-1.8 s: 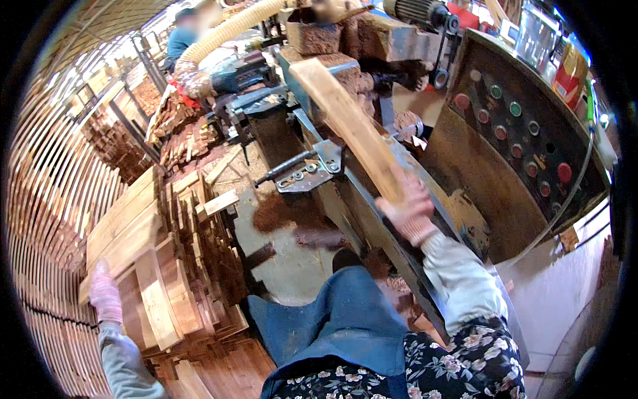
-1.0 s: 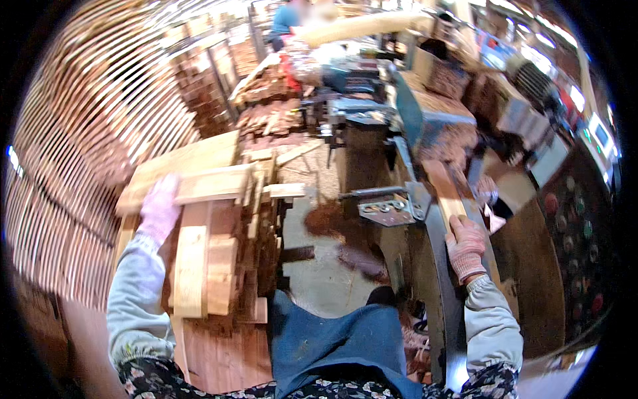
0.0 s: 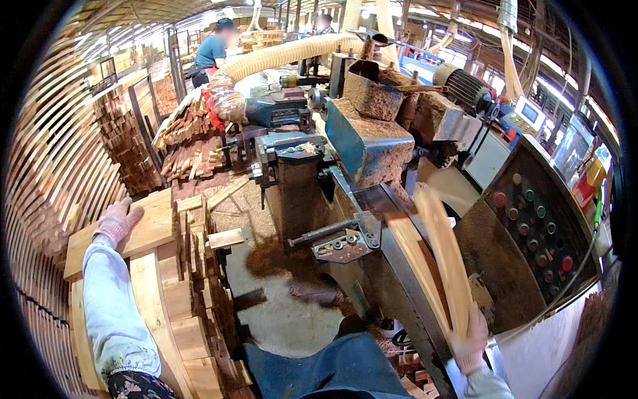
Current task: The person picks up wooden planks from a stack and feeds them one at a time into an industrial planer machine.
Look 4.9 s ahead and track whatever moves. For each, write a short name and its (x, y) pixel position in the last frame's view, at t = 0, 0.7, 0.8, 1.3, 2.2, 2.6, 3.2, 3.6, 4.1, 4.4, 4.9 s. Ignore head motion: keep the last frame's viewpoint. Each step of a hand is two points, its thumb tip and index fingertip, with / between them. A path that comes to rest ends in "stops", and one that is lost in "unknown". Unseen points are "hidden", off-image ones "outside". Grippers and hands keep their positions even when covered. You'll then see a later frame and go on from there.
pair of wooden planks: (447, 254) (416, 273) (434, 294) (401, 219) hidden hidden hidden hidden hidden hidden hidden
pair of wooden planks: (125, 231) (142, 261) (142, 256) (241, 284) (436, 179) (412, 251) (391, 216) (409, 288) hidden hidden hidden
pair of narrow wooden planks: (155, 309) (155, 309) (155, 309) (151, 300) (146, 287) (76, 277) (130, 370) (359, 276) (461, 252) (420, 166) (428, 303)
pair of wooden planks: hidden hidden hidden hidden hidden (156, 382) (156, 382) (156, 382) (156, 382) (147, 367) (122, 342)
left hand: (140, 210)/(128, 202) (127, 312)/(104, 256) (127, 314)/(103, 258) (236, 290)/(252, 248) (167, 297)/(142, 273) (88, 298)/(69, 275) (130, 331)/(132, 318) (399, 283)/(359, 246) (167, 387)/outside (120, 373)/(119, 375) (99, 358)/(100, 353)
right hand: (453, 336)/(477, 305) (440, 350)/(457, 321) (450, 362)/(463, 339) (392, 275)/(399, 241) (432, 256)/(456, 230) (445, 315)/(450, 290) (410, 248)/(407, 234) (396, 328)/(394, 284) (458, 321)/(484, 291) (420, 228)/(442, 206) (452, 363)/(467, 333)

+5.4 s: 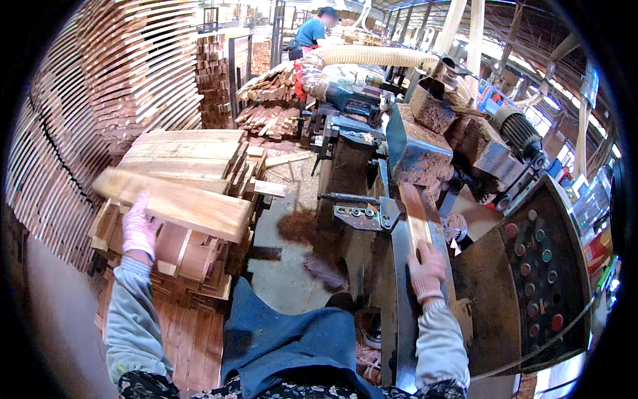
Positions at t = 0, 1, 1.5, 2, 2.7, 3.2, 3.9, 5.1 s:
pair of wooden planks: (174, 202) (453, 225) (418, 254) (423, 245) hidden hidden hidden hidden
pair of wooden planks: (179, 178) (166, 189) (168, 174) (181, 172) (399, 234) (465, 259) (416, 299) hidden
pair of wooden planks: (184, 148) (184, 148) (184, 148) (184, 148) (184, 148) (188, 158) (186, 183) (440, 315)
left hand: (143, 191)/(147, 190) (156, 195)/(163, 171) (139, 181)/(144, 164) (159, 180)/(168, 155) (365, 198)/(375, 191) (215, 138)/(204, 128) (163, 206)/(167, 159) (324, 209)/(332, 176)
right hand: (410, 258)/(420, 245) (430, 300)/(464, 280) (413, 334)/(439, 306) (423, 306)/(431, 289) (389, 335)/(427, 300) (430, 339)/(462, 320) (409, 373)/(435, 349) (412, 392)/(447, 372)

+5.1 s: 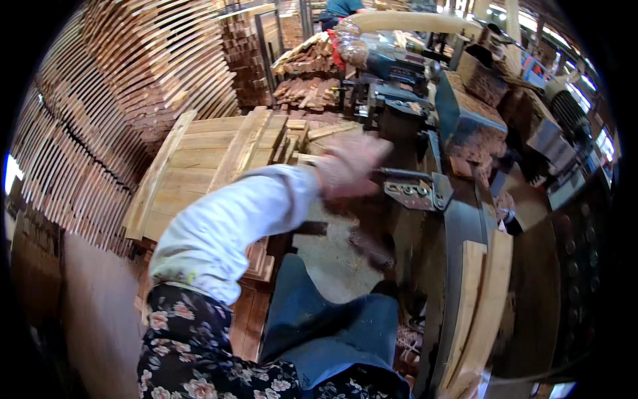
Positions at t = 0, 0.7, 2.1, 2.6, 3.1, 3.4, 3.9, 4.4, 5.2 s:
pair of wooden planks: (485, 309) (485, 170) (468, 187) hidden hidden hidden hidden hidden hidden
pair of wooden planks: (237, 155) (188, 144) (447, 268) (528, 236) (476, 224) (469, 306) (474, 210) (479, 218) hidden
pair of wooden planks: hidden (194, 235) (194, 235) (194, 235) (185, 232) (186, 207) (249, 198) (456, 291) (461, 173)
left hand: (374, 187)/(382, 150) (194, 165)/(183, 147) (431, 274)/(479, 248) (154, 213)/(145, 212) (165, 233)/(162, 221) (157, 202)/(161, 201) (221, 197)/(228, 189) (442, 287)/(448, 267) (173, 185)/(180, 188)
right hand: (444, 387)/(481, 370) (472, 271)/(496, 252) (437, 367)/(476, 336) (479, 319)/(512, 309) (459, 318)/(490, 297) (439, 383)/(466, 368) (455, 264)/(469, 245) (427, 382)/(465, 359) (458, 259)/(489, 234)

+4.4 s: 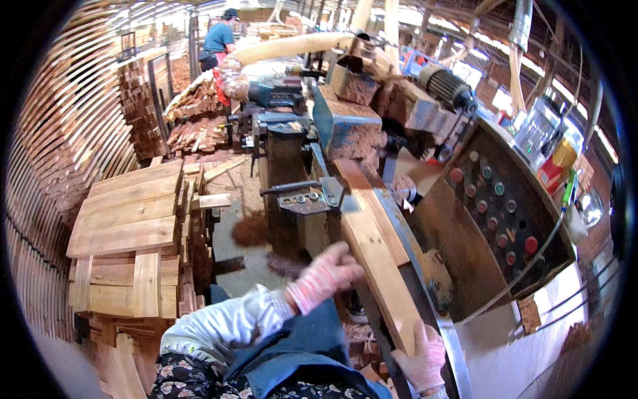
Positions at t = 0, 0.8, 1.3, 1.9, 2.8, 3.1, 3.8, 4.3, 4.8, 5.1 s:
pair of wooden planks: (379, 269) (347, 170) (401, 273) (361, 165) (360, 186) (335, 181) hidden hidden hidden hidden
pair of wooden planks: (122, 237) (122, 238) (119, 231) (123, 216) (167, 192) (269, 186) (411, 191) (377, 209) (371, 211) (359, 189)
pair of wooden planks: (130, 195) (130, 195) (130, 195) (130, 195) (130, 195) (130, 195) (130, 192) (149, 203) (156, 200) (215, 209)
left hand: (358, 266)/(358, 250) (95, 251)/(102, 253) (98, 235)/(103, 234) (112, 219)/(115, 225) (158, 203)/(163, 197) (301, 204)/(300, 201) (154, 182)/(142, 176) (137, 232)/(130, 193) (132, 245)/(125, 198) (212, 227)/(236, 191)
right hand: (395, 353)/(418, 319) (368, 243)/(389, 212) (406, 348)/(435, 318) (368, 233)/(392, 209) (341, 221)/(346, 205) (339, 283)/(350, 237) (405, 279)/(432, 259) (386, 293)/(414, 266) (388, 276)/(397, 261) (348, 238)/(358, 212)

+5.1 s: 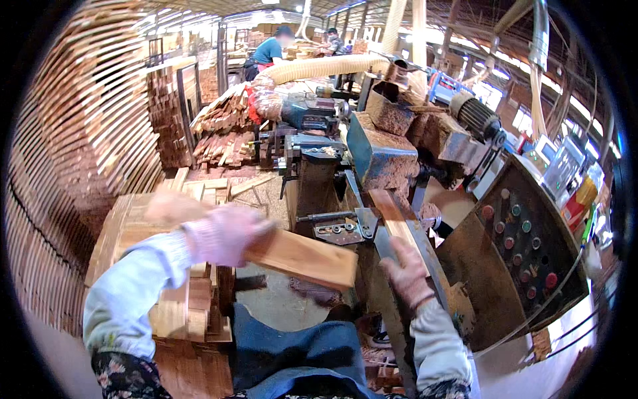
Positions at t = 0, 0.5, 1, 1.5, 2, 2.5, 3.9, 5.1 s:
pair of wooden planks: (397, 224) (385, 205) hidden hidden hidden hidden hidden hidden
pair of wooden planks: (259, 242) (424, 316) (429, 187) (413, 303) (394, 223) hidden hidden hidden
pair of narrow wooden planks: (174, 304) (174, 304) (178, 248) (111, 228) (173, 259) (409, 291) (405, 251) hidden
pair of wooden planks: hidden hidden (157, 323) (157, 323) (157, 323) (157, 323) (145, 290) (442, 249)
left hand: (248, 255)/(275, 220) (351, 261)/(376, 225) (189, 266)/(171, 243) (117, 260)/(96, 242) (171, 245)/(177, 247) (363, 289)/(346, 248) (124, 288)/(122, 282) (160, 262)/(151, 262)
right hand: (381, 270)/(393, 245) (424, 383)/(453, 356) (419, 256)/(444, 241) (424, 364)/(442, 342) (396, 257)/(401, 244) (413, 369)/(441, 332) (426, 307)/(432, 289) (429, 328)/(458, 305)

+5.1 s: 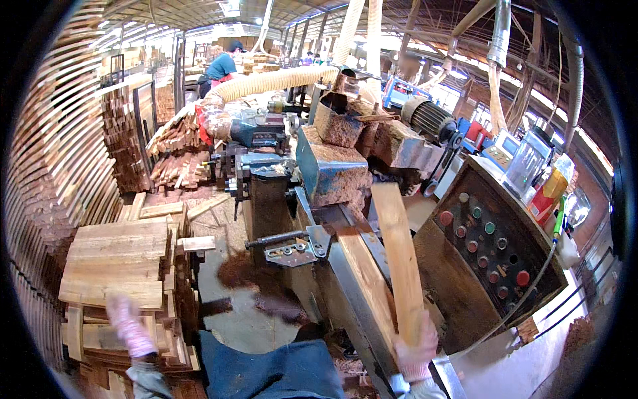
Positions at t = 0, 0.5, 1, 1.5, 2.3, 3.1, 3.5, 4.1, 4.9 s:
pair of wooden planks: (401, 259) (361, 233) (373, 275) (349, 252) hidden hidden hidden hidden hidden
pair of wooden planks: (112, 292) (107, 285) (115, 271) (244, 268) (420, 266) (377, 306) (349, 236) (335, 219) hidden
pair of wooden planks: (118, 244) (118, 244) (118, 244) (118, 244) (118, 241) (130, 271) (147, 262) (384, 317) (355, 215)
wooden plank: (143, 318) (143, 318) (143, 318) (143, 318) (143, 318) (143, 318) (143, 318) (143, 318) (120, 273)
left hand: (122, 296)/(114, 295) (90, 284)/(93, 283) (98, 262)/(104, 263) (259, 269)/(253, 269) (161, 218)/(152, 199) (121, 303)/(109, 255) (140, 284)/(135, 247) (341, 299)/(366, 265) (124, 288)/(109, 266)
right hand: (398, 339)/(426, 313) (367, 309)/(392, 280) (386, 341)/(393, 325) (317, 327)/(323, 283) (409, 344)/(436, 326) (391, 376)/(407, 354) (360, 281)/(365, 269) (392, 385)/(416, 356) (377, 297)/(392, 271)

